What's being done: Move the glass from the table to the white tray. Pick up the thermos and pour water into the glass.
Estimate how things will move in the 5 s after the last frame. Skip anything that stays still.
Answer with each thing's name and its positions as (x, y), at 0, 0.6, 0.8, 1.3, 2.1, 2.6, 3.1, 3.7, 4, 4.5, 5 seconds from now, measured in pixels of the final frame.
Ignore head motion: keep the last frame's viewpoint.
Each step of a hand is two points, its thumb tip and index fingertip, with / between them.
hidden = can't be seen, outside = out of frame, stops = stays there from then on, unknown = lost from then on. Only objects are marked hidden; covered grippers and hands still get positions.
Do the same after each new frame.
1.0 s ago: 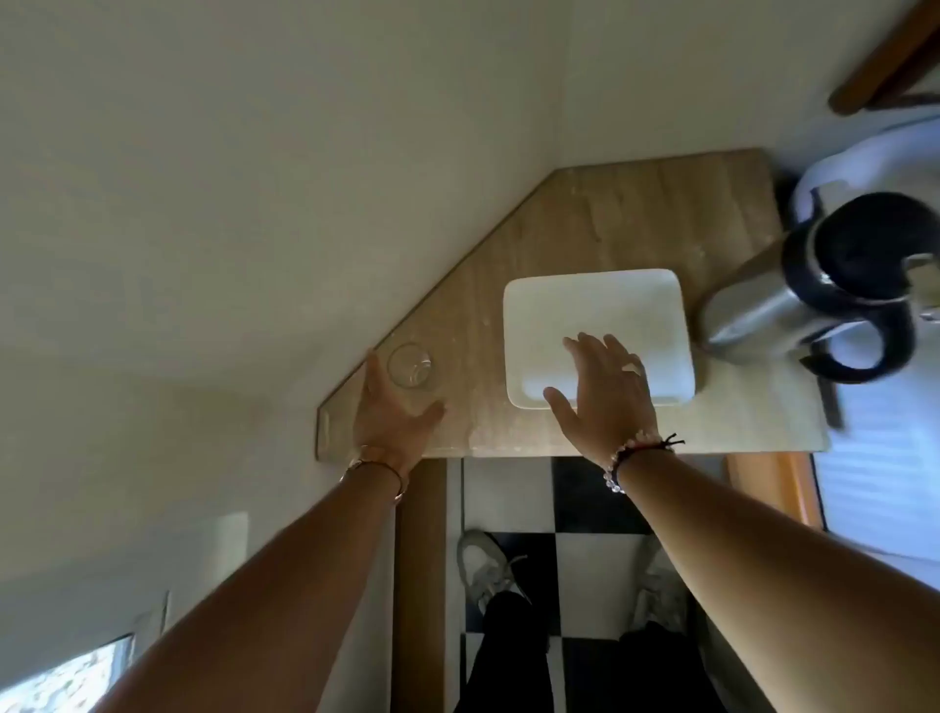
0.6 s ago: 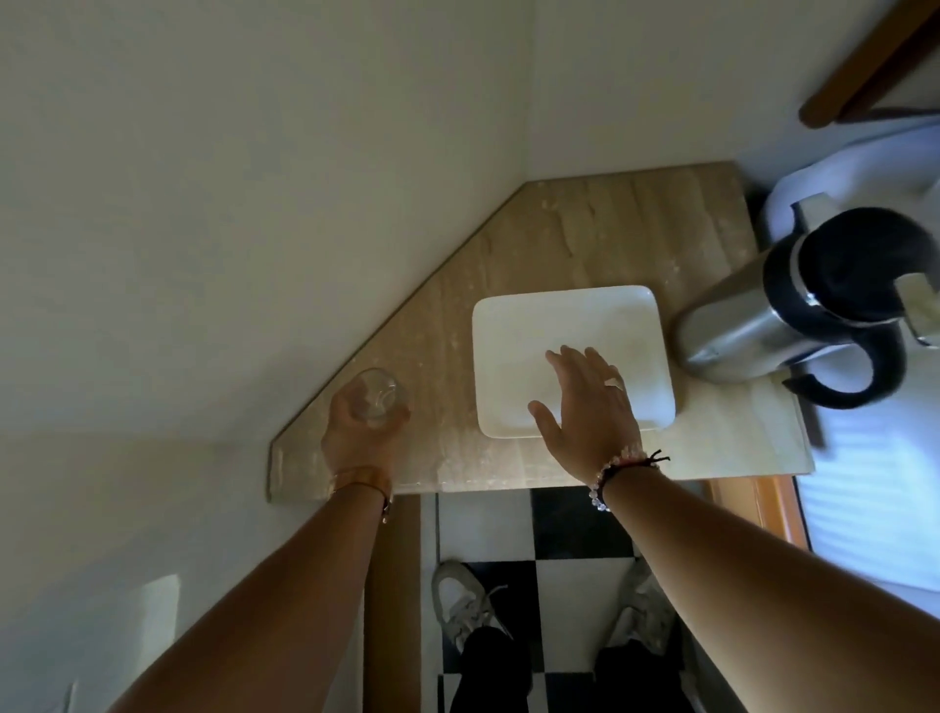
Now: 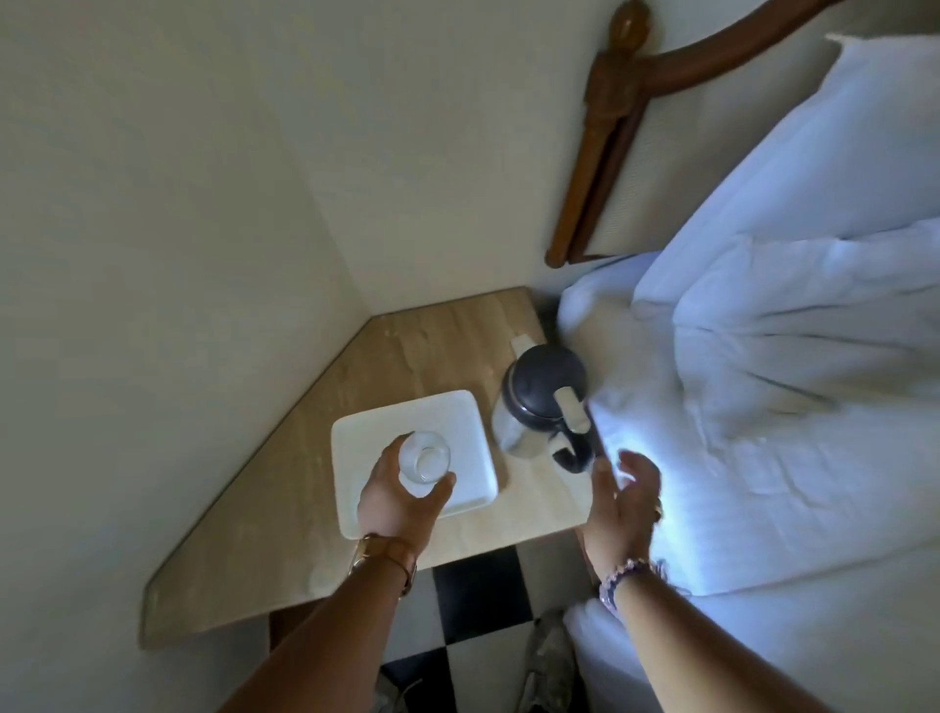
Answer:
small clear drinking glass: (425, 459) (443, 455) (439, 456) (428, 452) (433, 441) (430, 440) (424, 436) stops
steel thermos with black lid: (536, 403) (540, 399) (540, 422) (512, 455) (514, 419) (501, 401) (488, 388) (476, 371) (484, 362) (483, 361) (476, 361)
left hand: (454, 478)/(417, 440) (467, 476)/(435, 435) (461, 476)/(431, 436) (448, 469)/(420, 425) (453, 457)/(426, 417) (451, 454)/(419, 416) (448, 449)/(411, 411) (446, 450)/(410, 415) stops
right hand: (602, 460)/(602, 461) (534, 430)/(571, 449) (554, 460)/(590, 467) (538, 449)/(566, 473) (481, 410)/(556, 389) (432, 404)/(520, 354) (400, 397)/(491, 344) (386, 394)/(477, 325) (394, 387)/(472, 325) (394, 400)/(482, 322) (385, 392)/(480, 308)

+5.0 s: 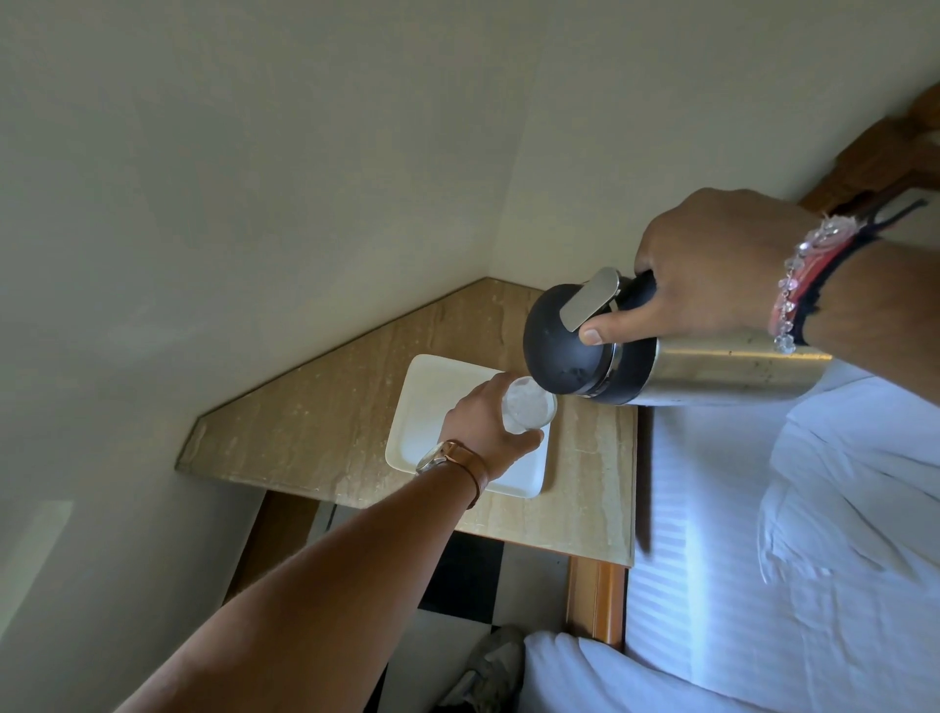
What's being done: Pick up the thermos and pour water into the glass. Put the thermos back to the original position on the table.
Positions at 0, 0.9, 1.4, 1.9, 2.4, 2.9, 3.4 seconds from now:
small clear drinking glass: (527, 406) (522, 393) (483, 410) (483, 408) (490, 412) (500, 410) (500, 410)
steel thermos with black lid: (656, 356) (617, 403) (639, 432) (622, 421) (632, 430) (630, 431) (652, 427)
left hand: (544, 428)/(522, 378) (539, 420)/(520, 368) (492, 436)/(486, 390) (489, 433)/(484, 390) (495, 437)/(492, 393) (521, 429)/(487, 365) (676, 451)/(624, 390)
right hand: (579, 342)/(690, 308) (653, 379)/(694, 443) (682, 446)/(668, 495) (667, 429)/(638, 460) (656, 452)/(628, 478) (663, 483)/(671, 481) (721, 423)/(704, 404)

